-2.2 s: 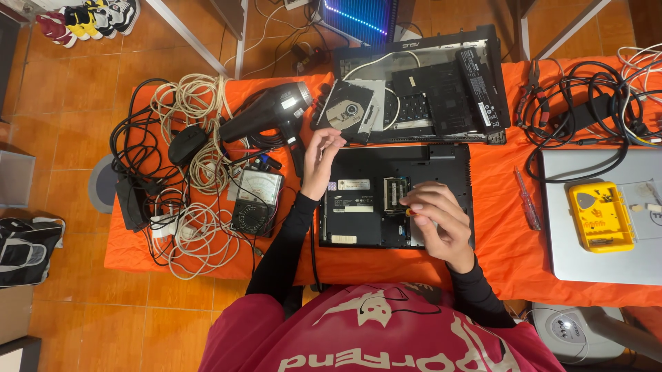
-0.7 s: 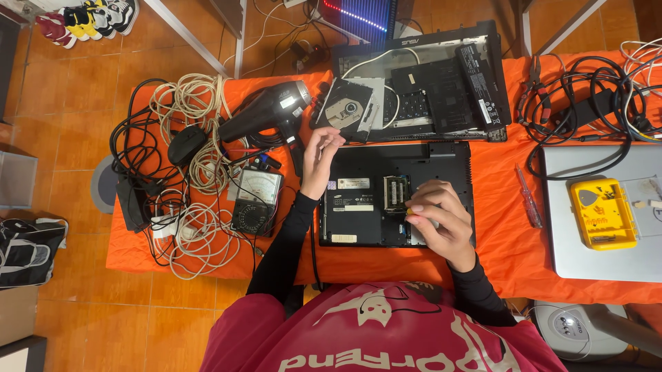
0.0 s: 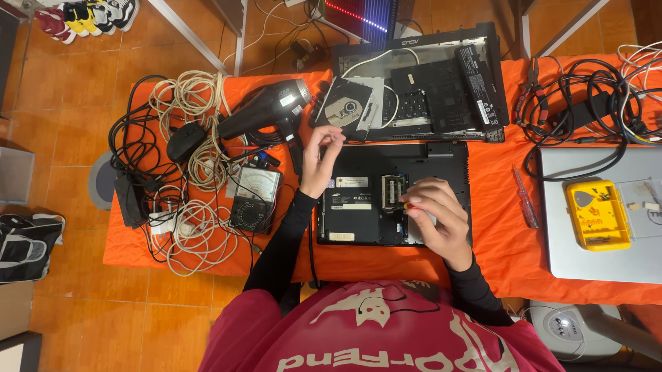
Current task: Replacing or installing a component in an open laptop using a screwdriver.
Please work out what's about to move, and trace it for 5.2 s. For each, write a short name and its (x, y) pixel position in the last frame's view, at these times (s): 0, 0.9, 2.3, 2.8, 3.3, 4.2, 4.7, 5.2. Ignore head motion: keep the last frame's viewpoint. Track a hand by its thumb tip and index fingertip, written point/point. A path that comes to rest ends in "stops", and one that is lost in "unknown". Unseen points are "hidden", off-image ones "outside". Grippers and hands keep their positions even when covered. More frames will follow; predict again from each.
red and yellow screwdriver: (408, 207) (403, 212) (381, 202) (384, 192) (392, 191) stops
left hand: (338, 141)/(340, 132) outside outside outside outside/(381, 367) (351, 358)/(386, 347) (358, 362)/(382, 344) (351, 358)/(381, 345)
right hand: (407, 209)/(409, 198) (408, 215)/(410, 204) (383, 201)/(380, 189) (386, 192)/(384, 176) (395, 191)/(394, 173) stops

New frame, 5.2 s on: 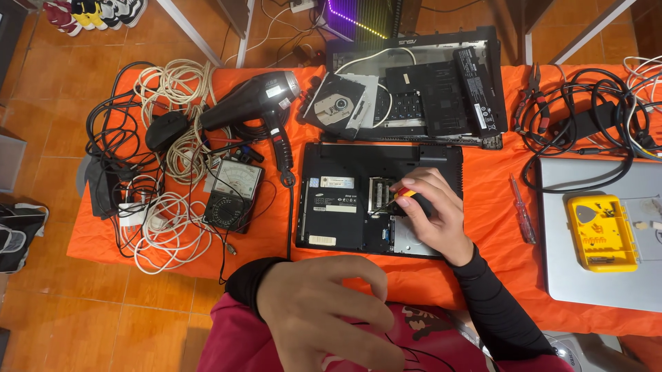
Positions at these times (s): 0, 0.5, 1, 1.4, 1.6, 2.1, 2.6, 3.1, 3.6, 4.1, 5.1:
left hand: outside/(391, 361) outside/(383, 361) outside/(388, 364) (362, 371)/(390, 365) outside/(386, 366) outside outside outside outside outside outside/(392, 363)

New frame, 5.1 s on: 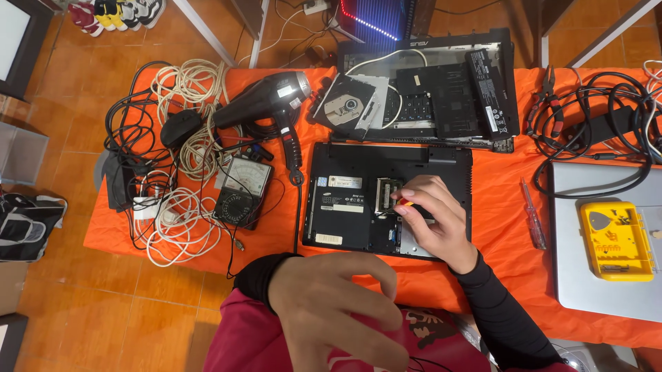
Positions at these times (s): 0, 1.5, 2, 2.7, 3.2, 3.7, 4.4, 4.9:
left hand: outside/(392, 362) outside/(399, 363) outside/(389, 368) (339, 128)/(332, 123) (344, 134)/(340, 130) (351, 140)/(345, 138) (345, 132)/(346, 127) (351, 141)/(346, 138)

